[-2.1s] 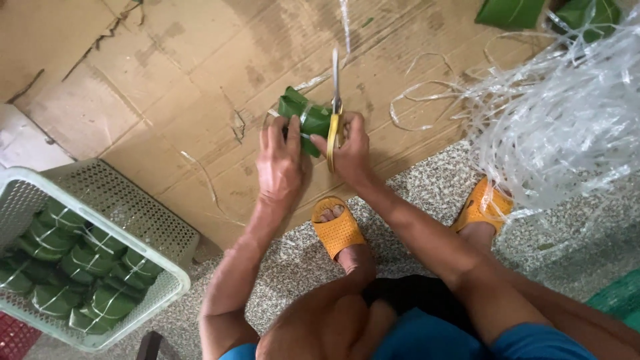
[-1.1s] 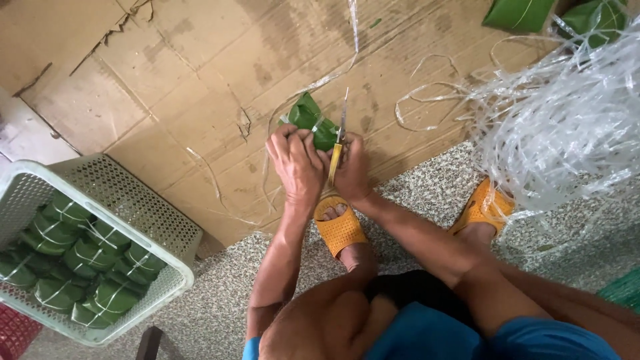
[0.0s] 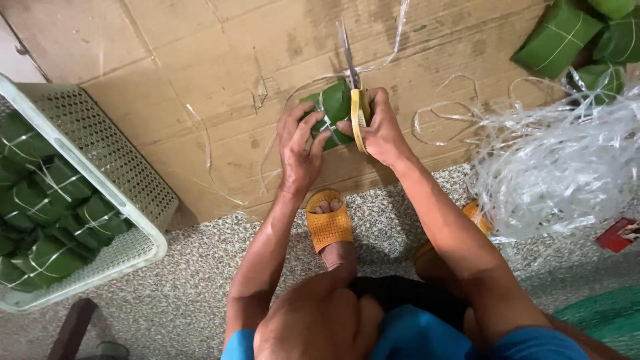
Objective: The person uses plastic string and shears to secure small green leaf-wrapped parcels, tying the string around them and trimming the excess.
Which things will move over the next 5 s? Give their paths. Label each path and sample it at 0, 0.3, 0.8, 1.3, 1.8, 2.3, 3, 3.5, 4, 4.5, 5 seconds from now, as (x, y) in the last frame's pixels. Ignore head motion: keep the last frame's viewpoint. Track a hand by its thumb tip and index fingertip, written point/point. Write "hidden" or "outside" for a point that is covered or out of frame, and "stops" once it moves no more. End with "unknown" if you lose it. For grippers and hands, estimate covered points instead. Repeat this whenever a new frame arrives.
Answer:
yellow-handled shears: (356, 88) (364, 85) (374, 87) (372, 87) (372, 86) (368, 84) (364, 78) (360, 83) (352, 78) (354, 77) (357, 81)
left hand: (333, 130)/(324, 112) (317, 129)/(300, 113) (338, 136)/(319, 113) (336, 136)/(329, 113) (329, 134)/(332, 125) (323, 123)/(314, 121) (336, 126)/(303, 103) (336, 133)/(303, 96) (331, 136)/(324, 102) (326, 127)/(319, 117) (320, 125)/(319, 126)
right hand: (336, 127)/(362, 106) (338, 127)/(365, 107) (338, 127)/(368, 108) (337, 127)/(367, 108) (336, 127)/(366, 107) (340, 128)/(368, 105) (336, 108)/(371, 98) (330, 132)/(364, 102) (333, 137)/(361, 100) (335, 134)/(361, 97) (326, 132)/(361, 103)

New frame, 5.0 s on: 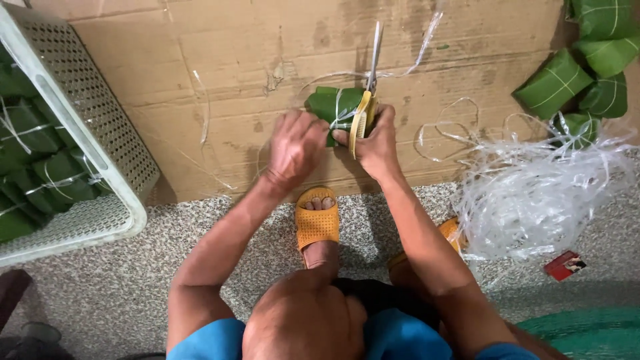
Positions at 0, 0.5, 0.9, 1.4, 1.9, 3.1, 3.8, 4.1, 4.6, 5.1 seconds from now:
yellow-handled shears: (369, 90) (371, 94) (370, 92) (366, 93) (363, 168) (442, 131) (359, 166) (359, 165) (353, 170) (340, 170)
leaf parcel bundle tied with white string: (334, 113) (338, 113) (337, 115) (333, 116) (338, 115) (352, 109) (320, 110) (322, 112) (322, 104) (324, 100)
left hand: (326, 126)/(324, 126) (326, 138)/(335, 122) (328, 127)/(326, 130) (322, 126)/(317, 126) (327, 138)/(325, 125) (356, 132)/(382, 94) (332, 149)/(289, 93) (340, 135)/(312, 86) (302, 127)/(307, 115) (316, 127)/(315, 116)
right hand: (330, 134)/(368, 112) (328, 135)/(366, 116) (331, 135)/(367, 113) (330, 137)/(366, 112) (366, 196)/(347, 175) (430, 163)/(416, 136) (353, 193)/(345, 173) (358, 190)/(351, 175) (351, 197)/(345, 178) (340, 195)/(339, 180)

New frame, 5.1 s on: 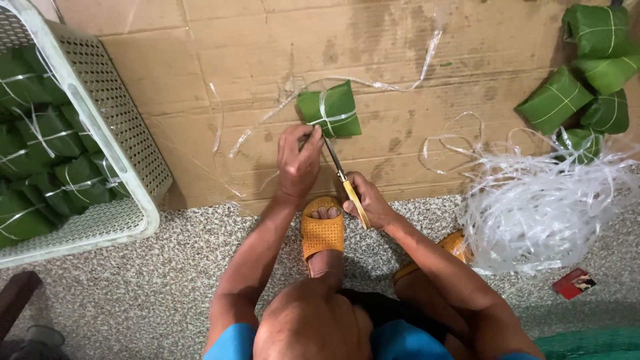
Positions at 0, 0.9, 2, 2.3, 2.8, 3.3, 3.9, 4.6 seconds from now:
yellow-handled shears: (344, 179) (329, 166) (376, 127) (377, 125) (354, 178) (338, 158) (460, 94) (454, 95)
leaf parcel bundle tied with white string: (329, 111) (330, 124) (335, 113) (336, 115) (332, 116) (335, 116) (343, 118) (347, 120)
left hand: (321, 137)/(320, 127) (314, 131)/(306, 130) (340, 141)/(329, 112) (336, 146)/(332, 131) (326, 127)/(319, 127) (323, 136)/(322, 139) (331, 144)/(344, 97) (335, 147)/(328, 116)
right hand: (344, 203)/(343, 189) (319, 194)/(329, 179) (347, 140)/(368, 139) (348, 136)/(373, 135) (349, 201)/(353, 190) (336, 176)/(338, 173) (443, 126)/(473, 110) (334, 142)/(348, 126)

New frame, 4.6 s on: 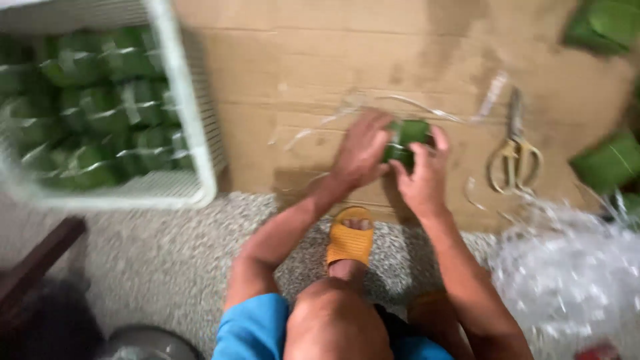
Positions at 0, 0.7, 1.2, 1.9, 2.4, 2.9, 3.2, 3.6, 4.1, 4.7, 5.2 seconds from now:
leaf parcel bundle tied with white string: (408, 142) (397, 142) (389, 138) (389, 143) (388, 142) (382, 150) (377, 155) (380, 150) (370, 152) (193, 139) hidden
left hand: (387, 165)/(391, 133) (386, 166)/(387, 116) (372, 169)/(389, 153) (381, 152)/(388, 125) (373, 158)/(378, 135) (393, 144)/(381, 117) (378, 141)/(374, 130) (365, 143)/(365, 143) (376, 184)/(360, 135) (239, 136)/(148, 104) (103, 90)/(87, 90)
right hand: (390, 159)/(409, 147) (386, 173)/(415, 123) (373, 164)/(411, 122) (378, 169)/(404, 121) (380, 171)/(402, 121) (373, 164)/(398, 117) (368, 168)/(396, 118) (372, 166)/(391, 121) (361, 167)/(384, 135) (356, 154)/(376, 125) (385, 188)/(398, 165)

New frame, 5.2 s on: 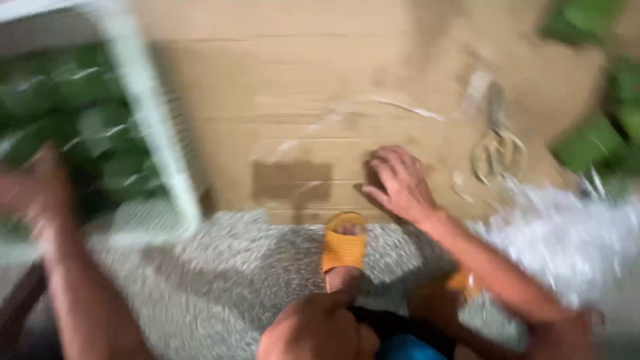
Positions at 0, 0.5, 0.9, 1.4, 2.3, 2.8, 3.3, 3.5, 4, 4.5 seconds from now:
dark green leaf parcel: (633, 132) (633, 132) (628, 145) (622, 192) (401, 125) stops
bright green leaf parcel: (587, 144) (587, 144) (587, 144) (587, 144) (599, 117) (619, 176) (515, 171) (460, 164) (413, 139) (406, 132)
length of clear plastic string: (400, 105) (402, 102) (444, 158) (453, 128) (434, 61) outside (344, 104) (348, 104) (323, 44) (318, 35)
left hand: (47, 149)/(28, 153) (315, 144)/(314, 134) (317, 214)/(321, 203) (440, 234)/(449, 200) (383, 130)/(370, 108) (191, 99)/(189, 95) (366, 228)/(353, 220) (393, 221)/(379, 199) (383, 148)/(385, 143) (383, 141)/(376, 135)
right hand: (364, 188)/(371, 163) (600, 213)/(626, 192) (585, 163)/outside outside/(627, 166) (564, 115)/(623, 114) outside/(604, 145) (536, 169)/(492, 129) (478, 161)/(455, 131) (423, 146)/(428, 136) (413, 138)/(420, 135)

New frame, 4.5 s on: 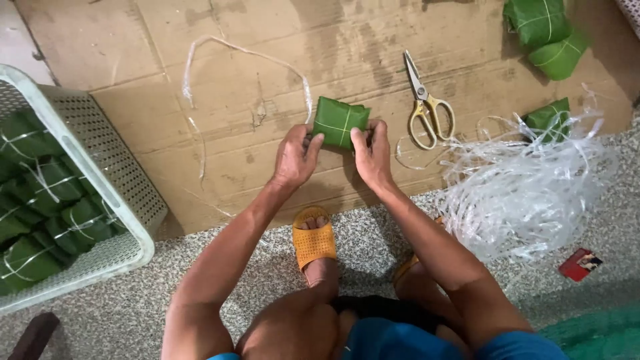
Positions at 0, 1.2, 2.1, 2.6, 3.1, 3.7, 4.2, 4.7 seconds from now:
dark green leaf parcel: (342, 116) hidden (323, 161) (322, 143) hidden hidden hidden hidden
bright green leaf parcel: (339, 123) (344, 124) (327, 170) (324, 153) (309, 126) (337, 173) (322, 163) (322, 174)
length of clear plastic string: (240, 48) (369, 123) (344, 128) (316, 128) (322, 166) (341, 167) (311, 160) (320, 166)
left hand: (322, 135)/(317, 131) (338, 122)/(321, 116) (333, 170)/(327, 155) (332, 156)/(318, 139) (317, 120)/(300, 110) (343, 188)/(332, 145) (321, 158)/(314, 141) (324, 181)/(318, 141)
right hand: (353, 129)/(362, 126) (374, 125)/(376, 121) (356, 143)/(347, 152) (333, 176)/(329, 188) (337, 203)/(329, 202) (340, 145)/(345, 147) (337, 147)/(335, 143) (340, 152)/(337, 143)

